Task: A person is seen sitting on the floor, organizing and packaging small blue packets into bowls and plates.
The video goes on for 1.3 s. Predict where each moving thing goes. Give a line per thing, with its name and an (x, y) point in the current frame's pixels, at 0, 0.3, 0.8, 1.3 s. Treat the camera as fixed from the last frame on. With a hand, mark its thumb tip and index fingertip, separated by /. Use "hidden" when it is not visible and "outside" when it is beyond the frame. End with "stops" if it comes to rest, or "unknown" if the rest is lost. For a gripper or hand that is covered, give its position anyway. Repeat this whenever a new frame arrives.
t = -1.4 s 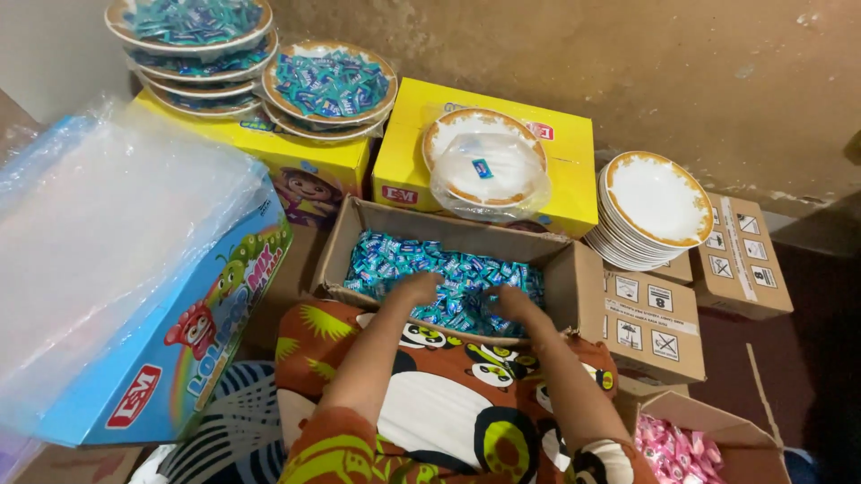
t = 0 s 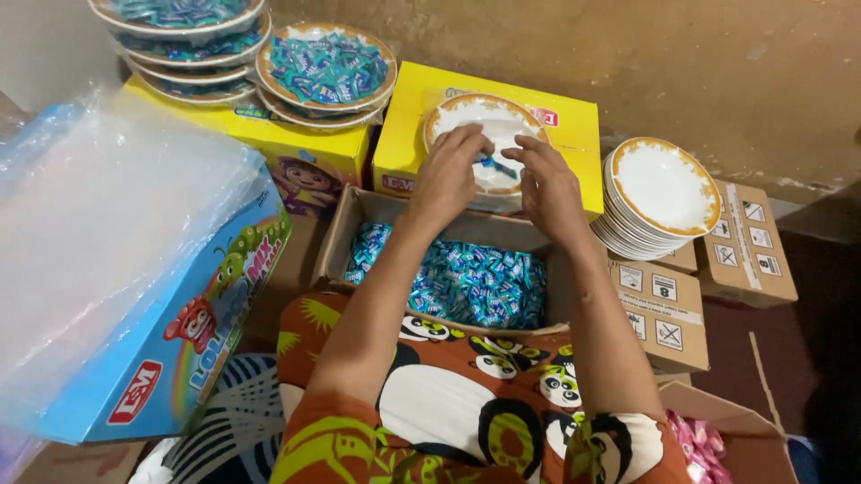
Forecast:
small bunch of blue candy packets: (494, 164) (464, 142) stops
left hand: (464, 167)/(489, 152) (427, 227)/(438, 222) (424, 287)/(429, 278) (418, 318)/(418, 314)
right hand: (528, 169)/(502, 152) (493, 174)/(477, 167) (486, 250)/(486, 254) (490, 328)/(483, 323)

